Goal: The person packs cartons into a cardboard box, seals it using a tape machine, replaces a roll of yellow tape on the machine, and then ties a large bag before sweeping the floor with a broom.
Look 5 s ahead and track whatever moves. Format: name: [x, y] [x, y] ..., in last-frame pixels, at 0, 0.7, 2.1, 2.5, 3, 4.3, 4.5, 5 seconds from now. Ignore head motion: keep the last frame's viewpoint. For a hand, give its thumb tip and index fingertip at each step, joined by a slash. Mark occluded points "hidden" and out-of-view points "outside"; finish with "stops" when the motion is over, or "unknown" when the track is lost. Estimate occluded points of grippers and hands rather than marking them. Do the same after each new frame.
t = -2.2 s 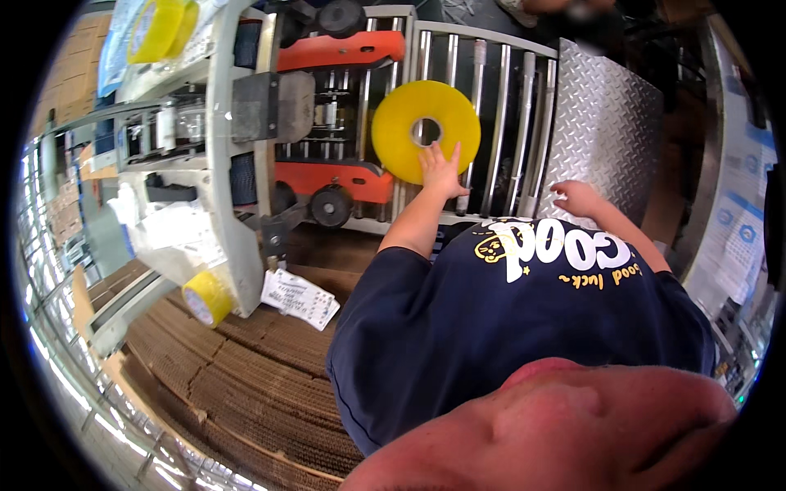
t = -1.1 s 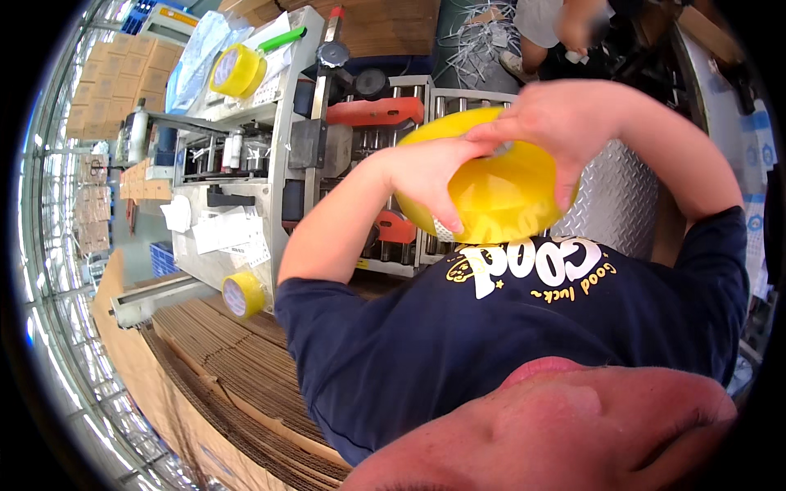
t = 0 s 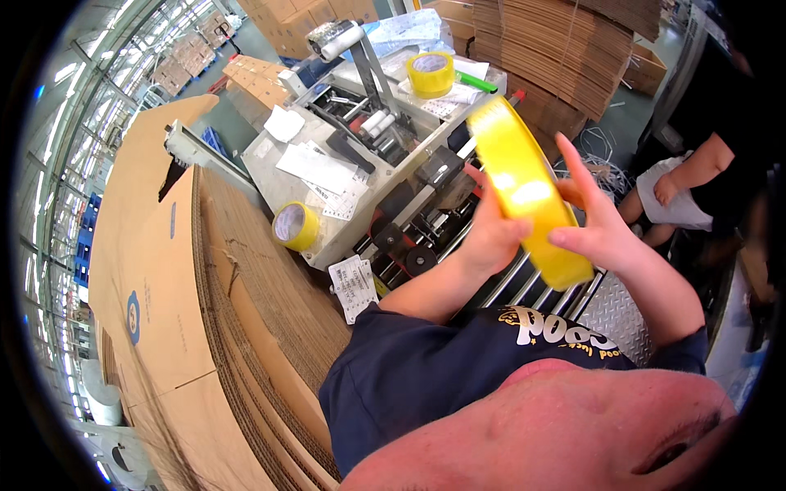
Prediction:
large yellow tape roll: [528, 194] [204, 69] [323, 51] [320, 54] [319, 54] [333, 48] [341, 43] [327, 42]
metal arm with white roller: [340, 41] hidden [405, 88] [409, 96] [405, 96] [404, 91] [414, 89] [384, 59]
left hand: [519, 222]/[524, 153] [246, 79]/[172, 46] [331, 16]/[306, 8] [322, 37]/[276, 27] [330, 48]/[280, 29] [297, 33]/[279, 26] outside outside
right hand: [553, 232]/[566, 141] [349, 88]/[321, 55] [398, 107]/[402, 105] [407, 114]/[410, 110] [404, 120]/[407, 118] [407, 117]/[411, 116] [411, 120]/[417, 117] [415, 114]/[400, 100]

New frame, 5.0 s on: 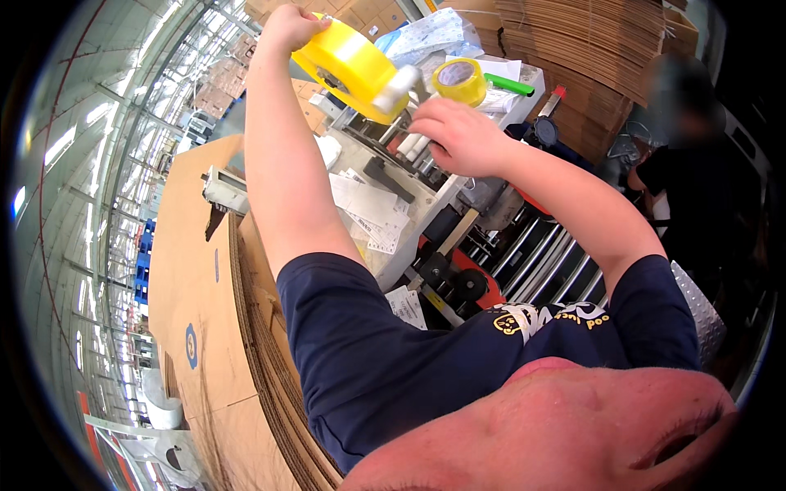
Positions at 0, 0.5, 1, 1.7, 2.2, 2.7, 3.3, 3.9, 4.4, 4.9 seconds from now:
left hand: [324, 21]/[309, 27] [345, 28]/[339, 26] [478, 166]/[474, 165] [447, 165]/[450, 159] [414, 153]/[422, 149] [410, 157]/[418, 152] [422, 165]/[431, 155] [424, 164]/[429, 150] [406, 140]/[392, 127] [635, 329]/[641, 323]
right hand: [442, 145]/[422, 134] [593, 219]/[591, 214] [481, 132]/[471, 139] [481, 168]/[478, 159] [482, 180]/[481, 163] [474, 169]/[458, 144] [438, 131]/[420, 111] [496, 46]/[476, 29] [640, 392]/[641, 389] [572, 473]/[583, 462]

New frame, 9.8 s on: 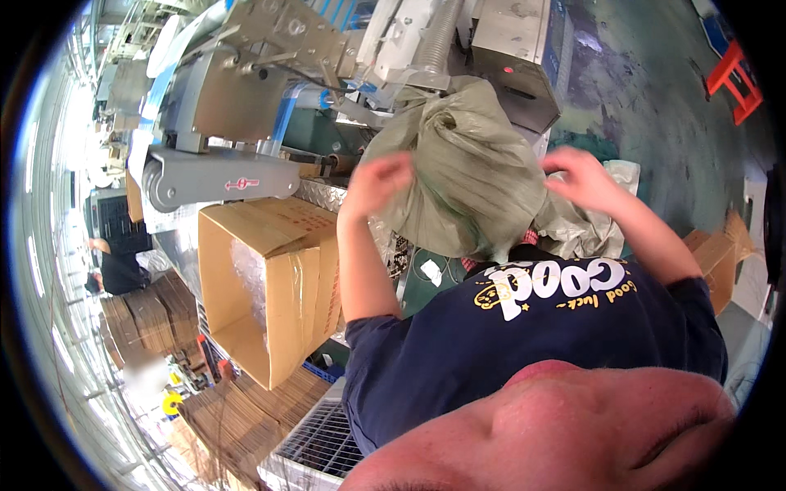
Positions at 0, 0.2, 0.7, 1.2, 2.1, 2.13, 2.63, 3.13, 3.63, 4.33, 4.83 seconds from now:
large filled woven sack with green stripe: [461, 172] [459, 177] [459, 181] [461, 179] [462, 181] [462, 183] [481, 183] [470, 195] [483, 212] [508, 339] [622, 413]
left hand: [395, 159]/[393, 150] [398, 126]/[401, 124] [388, 124]/[386, 123] [424, 145]/[415, 139] [422, 129]/[420, 122] [420, 131]/[419, 123] [369, 201]/[372, 194] [402, 282]/[388, 262] [373, 268]/[374, 256] outside unknown
right hand: [547, 186]/[543, 162] [453, 123]/[461, 106] [438, 139]/[442, 136] [432, 132]/[442, 122] [434, 138]/[439, 130] [430, 138]/[434, 132] [564, 168]/[571, 171] [542, 145]/[536, 149] [588, 269]/[592, 250] [642, 434]/[648, 431] outside

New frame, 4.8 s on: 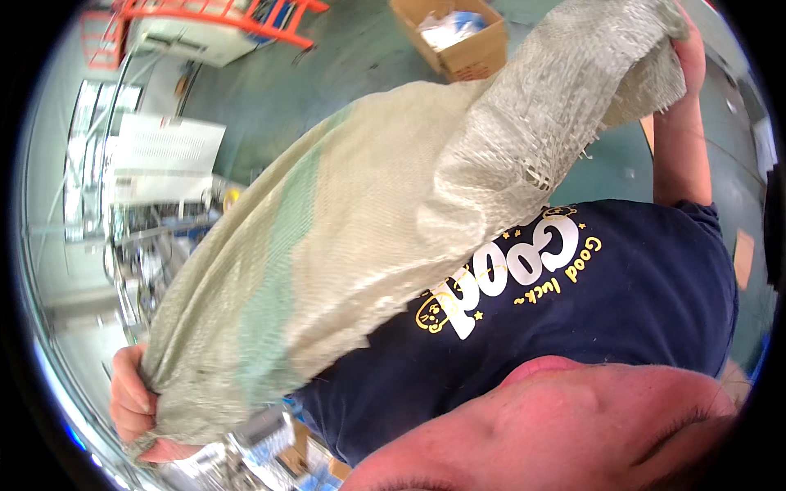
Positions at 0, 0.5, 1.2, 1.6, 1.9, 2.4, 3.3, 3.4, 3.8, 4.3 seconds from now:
large filled woven sack with green stripe: [387, 215] [521, 64] [509, 54] [511, 65] [519, 18] [560, 39] [540, 50] [531, 48] [527, 49] [534, 43]
left hand: [153, 467]/[160, 442] [284, 68]/[297, 66] [348, 39]/[357, 44] [397, 110]/[398, 103] [400, 21]/[397, 17] [594, 71]/[596, 63] [570, 112]/[581, 104] [565, 101]/[570, 97] [529, 45]/[535, 55] [539, 37]/[553, 48]
right hand: outside [609, 28]/[601, 23] [531, 75]/[533, 68] [635, 94]/[632, 93] [635, 41]/[636, 39] [588, 88]/[575, 89] [549, 57]/[549, 57] [529, 74]/[527, 72] [531, 79]/[541, 49] [564, 75]/[552, 67]

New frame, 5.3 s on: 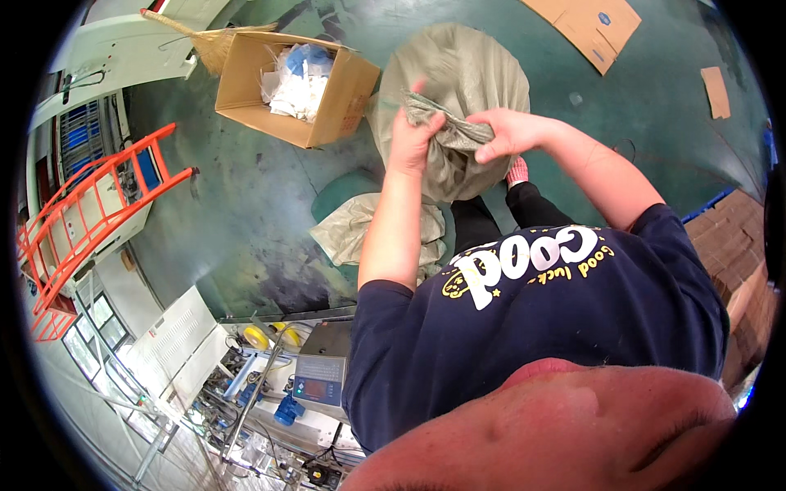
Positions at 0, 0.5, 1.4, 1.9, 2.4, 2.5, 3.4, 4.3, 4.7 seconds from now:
large filled woven sack with green stripe: [452, 104] [419, 119] [436, 136] [464, 94] [453, 111] [442, 113] [444, 118] [408, 126] [403, 139]
left hand: [438, 114]/[423, 86] [253, 193]/[260, 191] [471, 154]/[482, 127] [416, 86]/[438, 72] [454, 111]/[444, 108] [454, 108]/[451, 103] [405, 202]/[415, 194] [390, 200]/[403, 214] [497, 164]/[488, 118]
right hand: [483, 150]/[473, 121] [593, 40]/[584, 23] [414, 105]/[401, 98] [440, 128]/[435, 72] [479, 110]/[455, 102] [482, 80]/[462, 99] [541, 65]/[535, 70] [494, 22]/[492, 22] [483, 141]/[490, 149]

